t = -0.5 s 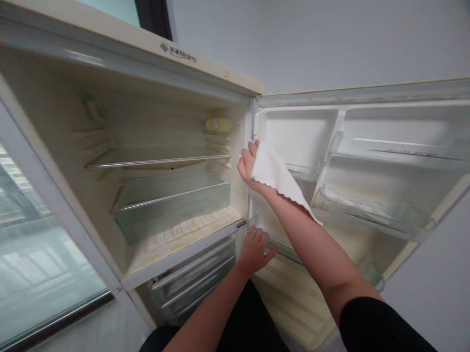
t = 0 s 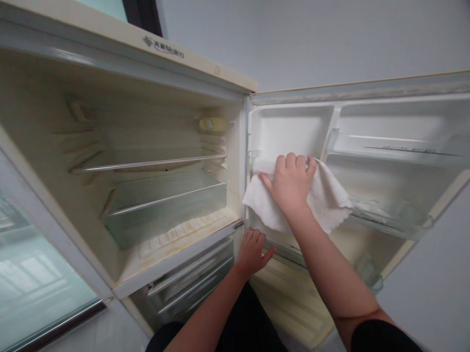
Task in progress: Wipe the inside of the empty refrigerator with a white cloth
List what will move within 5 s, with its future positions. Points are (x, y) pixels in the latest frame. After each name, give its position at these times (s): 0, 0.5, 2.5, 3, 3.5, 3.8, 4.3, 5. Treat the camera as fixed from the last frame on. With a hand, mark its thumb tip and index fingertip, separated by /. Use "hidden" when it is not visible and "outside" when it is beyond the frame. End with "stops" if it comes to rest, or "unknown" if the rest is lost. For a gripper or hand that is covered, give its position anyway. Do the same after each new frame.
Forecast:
white cloth: (303, 198) (277, 179) (269, 182) (271, 185) (271, 180) (284, 186) (293, 130) (274, 140)
right hand: (266, 172)/(279, 166) (250, 158)/(247, 161) (246, 145)/(259, 136) (235, 163)/(254, 162) (236, 163)/(252, 160) (264, 163)/(284, 164) (319, 115)/(301, 124) (279, 142)/(268, 133)

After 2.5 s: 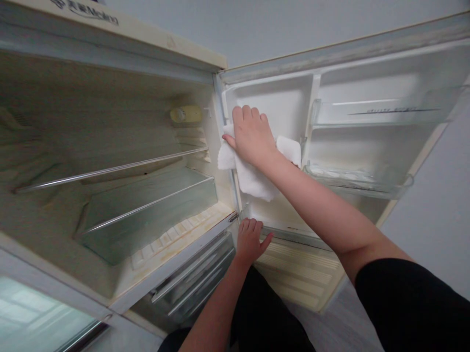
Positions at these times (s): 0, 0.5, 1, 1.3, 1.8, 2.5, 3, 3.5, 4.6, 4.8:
white cloth: (256, 168) (258, 171) (258, 166) (271, 170) (271, 106) (254, 122) (255, 119) hidden (257, 147) (271, 145)
right hand: (224, 132)/(237, 119) (215, 153)/(237, 150) (215, 153)/(234, 147) (246, 149)/(269, 147) (296, 82)/(280, 99) (260, 123)/(247, 115) (251, 116)/(252, 114) unknown

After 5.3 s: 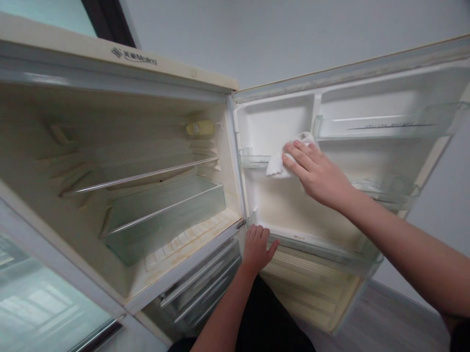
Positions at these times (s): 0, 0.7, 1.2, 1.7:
white cloth: (288, 156) (285, 206) (262, 265) (261, 254)
left hand: (277, 241)/(270, 237) (275, 248)/(264, 226) (253, 251)/(254, 258) (259, 256)/(259, 259)
right hand: (301, 172)/(279, 160) (305, 218)/(289, 211) (274, 239)/(267, 241) (262, 274)/(259, 271)

